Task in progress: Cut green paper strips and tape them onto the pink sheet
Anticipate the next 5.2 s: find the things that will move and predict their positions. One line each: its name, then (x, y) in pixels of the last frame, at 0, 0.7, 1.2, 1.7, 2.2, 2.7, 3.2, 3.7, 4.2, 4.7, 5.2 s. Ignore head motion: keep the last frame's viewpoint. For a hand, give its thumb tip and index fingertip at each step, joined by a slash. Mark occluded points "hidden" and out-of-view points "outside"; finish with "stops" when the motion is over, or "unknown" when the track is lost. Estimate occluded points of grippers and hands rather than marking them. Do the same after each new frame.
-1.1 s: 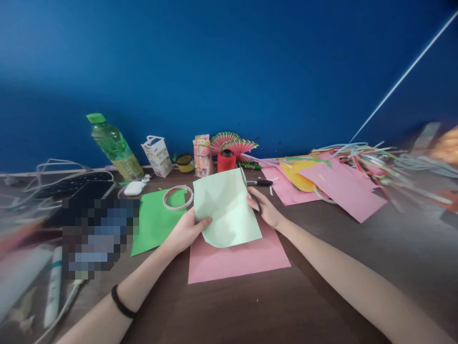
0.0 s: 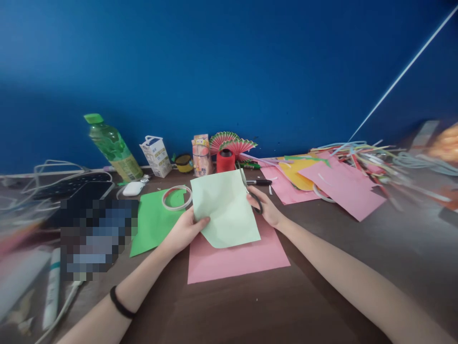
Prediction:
light green paper sheet: (225, 208) (226, 207) (226, 207) (228, 212) (228, 211) (228, 211) (227, 210) (222, 206) (200, 185) (175, 163) (187, 165)
black-handled scissors: (252, 196) (251, 196) (250, 196) (251, 193) (252, 193) (251, 193) (251, 192) (249, 190) (246, 193) (235, 212) (233, 222)
right hand: (246, 196)/(242, 198) (245, 195)/(242, 198) (244, 196)/(241, 197) (247, 194)/(243, 198) (247, 193)/(247, 200) (247, 193)/(245, 198) (246, 193)/(244, 197) (248, 192)/(244, 196) (238, 199)/(240, 200) (231, 219)/(233, 218) (230, 231)/(229, 229)

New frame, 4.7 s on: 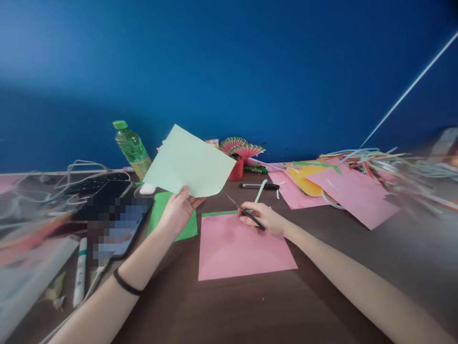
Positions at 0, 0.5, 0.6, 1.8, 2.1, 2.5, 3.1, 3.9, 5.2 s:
light green paper sheet: (190, 164) (201, 167) (208, 171) (216, 257) (218, 249) (215, 199) (201, 187) stops
black-handled scissors: (243, 212) (242, 222) (241, 222) (260, 188) (252, 197) (265, 186) (254, 199) (249, 207) (248, 208)
left hand: (190, 186)/(193, 179) (192, 184)/(203, 177) (196, 187)/(208, 179) (210, 218)/(206, 221) (204, 207)/(209, 210) (209, 238)/(222, 217) (197, 201)/(199, 187) (196, 200)/(198, 186) (196, 201)/(196, 185)
right hand: (240, 219)/(241, 218) (239, 229)/(238, 229) (238, 232)/(236, 231) (250, 194)/(250, 192) (243, 209)/(248, 206) (252, 187)/(258, 189) (245, 203)/(249, 207) (240, 216)/(247, 214) (240, 217)/(248, 215)

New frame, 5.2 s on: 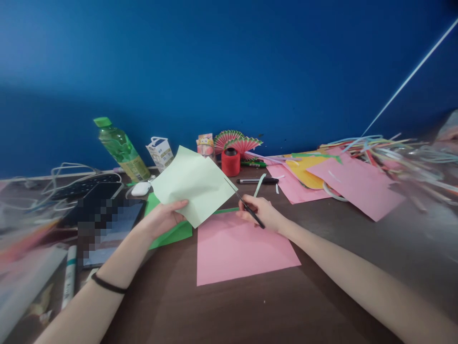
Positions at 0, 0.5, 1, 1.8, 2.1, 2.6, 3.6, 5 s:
light green paper sheet: (195, 184) (194, 185) (194, 184) (192, 184) (193, 184) (169, 174) (194, 208) (197, 212)
black-handled scissors: (245, 206) (245, 207) (245, 207) (244, 207) (243, 207) (243, 204) (239, 231) (238, 233)
left hand: (188, 202)/(189, 184) (188, 202)/(189, 186) (188, 200)/(187, 183) (187, 199)/(189, 184) (187, 199)/(189, 185) (163, 188)/(164, 176) (180, 208)/(184, 195) (183, 209)/(188, 198)
right hand: (237, 216)/(245, 213) (236, 217)/(245, 213) (236, 217)/(245, 213) (236, 217)/(246, 214) (236, 217)/(246, 214) (237, 215)/(245, 214) (241, 244)/(252, 240) (243, 249)/(252, 241)

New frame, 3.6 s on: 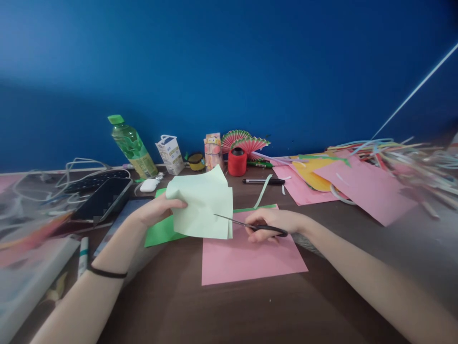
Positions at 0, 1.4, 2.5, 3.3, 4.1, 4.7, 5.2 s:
light green paper sheet: (203, 204) (205, 209) (203, 205) (204, 181) (202, 190) stops
black-handled scissors: (252, 226) (250, 228) (251, 225) (297, 200) (309, 198) (300, 201) (300, 201)
long light green paper strip: (263, 191) (263, 191) (263, 191) (263, 191) (263, 191) (261, 194) (241, 217)
left hand: (188, 204)/(192, 192) (191, 205)/(196, 194) (191, 203)/(193, 194) (201, 182)/(199, 185) (215, 216)/(222, 210) (224, 253)/(234, 243) (219, 253)/(225, 232)
right hand: (248, 241)/(259, 238) (250, 246)/(259, 239) (251, 238)/(258, 234) (288, 212)/(284, 201) (307, 209)/(296, 194) (272, 186)/(262, 184) (254, 200)/(249, 201)

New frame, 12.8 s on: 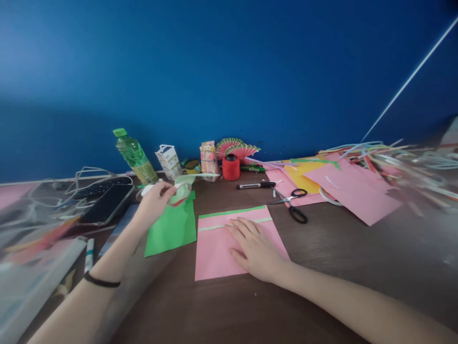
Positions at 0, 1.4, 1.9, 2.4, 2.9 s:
light green paper sheet: (188, 182) (183, 196) stops
white tape roll: (178, 195) (199, 192) (193, 201) (199, 194) (228, 204)
left hand: (175, 189)/(173, 193) (196, 200)/(196, 200) (200, 206)/(200, 208) (202, 205)/(203, 203) (224, 217)/(230, 211)
right hand: (232, 250)/(226, 228) (233, 250)/(227, 227) (235, 251)/(229, 228) (234, 250)/(229, 225) (248, 218)/(241, 210)

